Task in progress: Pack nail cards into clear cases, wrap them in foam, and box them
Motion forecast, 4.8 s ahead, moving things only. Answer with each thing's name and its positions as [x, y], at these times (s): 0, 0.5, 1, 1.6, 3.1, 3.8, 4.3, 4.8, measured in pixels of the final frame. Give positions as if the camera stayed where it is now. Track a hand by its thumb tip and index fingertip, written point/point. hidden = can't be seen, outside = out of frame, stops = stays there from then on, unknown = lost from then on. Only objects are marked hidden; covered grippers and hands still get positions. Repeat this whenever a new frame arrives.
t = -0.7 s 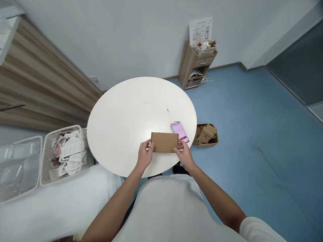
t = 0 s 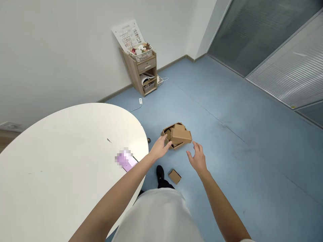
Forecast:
left hand: [171, 143]/[168, 135] [127, 174]/[126, 165] outside/[84, 229] [86, 228]/[88, 218] outside outside outside outside
right hand: [189, 152]/[193, 142] [166, 157]/[165, 146] [128, 192]/[127, 182] [127, 181]/[127, 170] outside outside outside outside/[46, 236]

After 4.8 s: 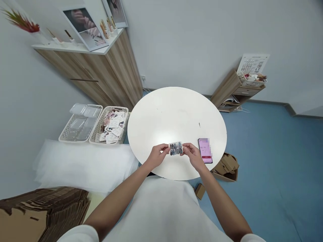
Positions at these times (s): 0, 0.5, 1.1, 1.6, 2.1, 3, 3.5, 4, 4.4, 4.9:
card of dark press-on nails: [176, 149] [182, 154] [173, 159] [172, 150] [177, 153] [163, 150] [141, 140] [137, 133] stops
left hand: [169, 149]/[172, 151] [173, 150]/[173, 146] [175, 151]/[175, 152] [166, 149]/[165, 149] [170, 164]/[172, 143] [159, 160]/[159, 144] [138, 146]/[139, 136] [133, 138]/[136, 130] stops
right hand: [185, 148]/[182, 147] [189, 158]/[188, 156] [181, 157]/[179, 154] [177, 156]/[178, 150] [183, 152]/[181, 147] [169, 158]/[168, 143] [146, 146]/[146, 135] [141, 138]/[142, 130] stops

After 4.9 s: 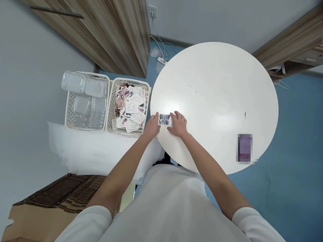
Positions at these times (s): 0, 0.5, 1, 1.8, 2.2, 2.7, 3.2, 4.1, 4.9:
clear hinged plastic case: hidden hidden hidden [71, 86] [72, 90] [173, 134] [237, 168] [232, 173] [233, 173]
left hand: [160, 126]/[159, 113] [162, 149]/[159, 136] [118, 146]/[111, 136] [46, 93]/[63, 87] [54, 102]/[66, 94] [166, 139]/[160, 129] [232, 177]/[226, 154] [224, 182]/[230, 162] [231, 187]/[232, 162]
right hand: [168, 128]/[171, 114] [179, 136]/[176, 128] [137, 135]/[133, 134] [79, 87]/[76, 75] [82, 89]/[84, 82] [184, 139]/[185, 131] [245, 176]/[245, 161] [234, 186]/[234, 174] [236, 186]/[237, 174]

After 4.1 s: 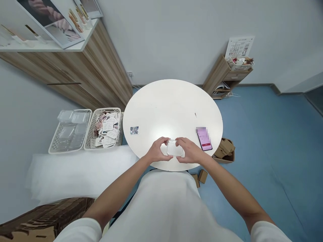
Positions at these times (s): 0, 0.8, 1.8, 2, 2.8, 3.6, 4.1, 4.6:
left hand: [171, 158]/[171, 140] [176, 159]/[174, 141] [175, 162]/[173, 142] [174, 161]/[173, 141] [171, 154]/[169, 150] [172, 151]/[169, 147] [171, 151]/[169, 146] [170, 154]/[168, 146]
right hand: [179, 158]/[175, 148] [181, 159]/[178, 148] [180, 160]/[178, 149] [180, 157]/[179, 146] [182, 142]/[178, 139] [182, 152]/[181, 145] [181, 150]/[181, 144] [181, 154]/[180, 147]

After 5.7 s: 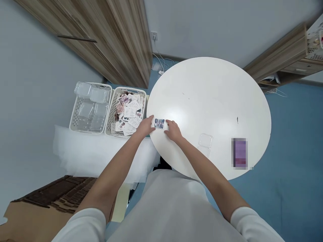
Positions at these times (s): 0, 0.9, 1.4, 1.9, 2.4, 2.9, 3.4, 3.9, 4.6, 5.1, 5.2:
card of dark press-on nails: [159, 124] [169, 129] [208, 155] [205, 154] [204, 152] [205, 152] [204, 152] [210, 156] [229, 165] [232, 165] [232, 166]
clear hinged plastic case: [204, 145] [204, 145] [204, 145] [204, 145] [204, 145] [204, 145] [204, 146] [209, 150] [228, 157] [230, 162] [230, 162]
left hand: [155, 129]/[155, 117] [164, 134]/[167, 122] [203, 161]/[205, 147] [199, 159]/[203, 148] [197, 157]/[201, 147] [199, 158]/[200, 145] [198, 159]/[198, 150] [204, 156]/[201, 152] [221, 166]/[216, 160] [222, 163]/[220, 160] [225, 166]/[220, 160]
right hand: [166, 131]/[166, 121] [173, 136]/[174, 122] [209, 162]/[211, 148] [205, 160]/[208, 149] [205, 159]/[207, 148] [206, 160]/[210, 147] [209, 160]/[208, 149] [216, 163]/[215, 153] [243, 158]/[236, 151] [241, 166]/[236, 155] [241, 166]/[237, 153]

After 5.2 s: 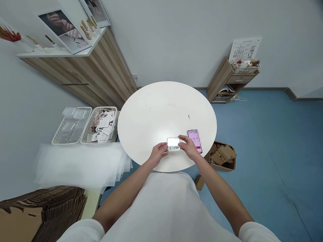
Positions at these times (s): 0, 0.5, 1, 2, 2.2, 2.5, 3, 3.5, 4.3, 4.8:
card of dark press-on nails: [174, 145] [170, 147] [167, 145] [128, 135] [126, 131] stops
clear hinged plastic case: [174, 144] [170, 147] [167, 145] [128, 134] [125, 131] stops
left hand: [167, 146]/[168, 144] [166, 150]/[164, 146] [162, 148]/[160, 143] [124, 140]/[124, 133] [123, 136]/[122, 130] [123, 135]/[123, 129] [124, 139]/[118, 131] [120, 180]/[120, 173] [98, 177]/[93, 170] [96, 177]/[89, 170]
right hand: [179, 143]/[179, 136] [176, 149]/[176, 145] [173, 154]/[175, 139] [133, 140]/[131, 134] [131, 136]/[129, 131] [131, 136]/[129, 130] [132, 140]/[132, 129] [134, 154]/[129, 147] [98, 162]/[97, 151] [94, 155]/[96, 153]

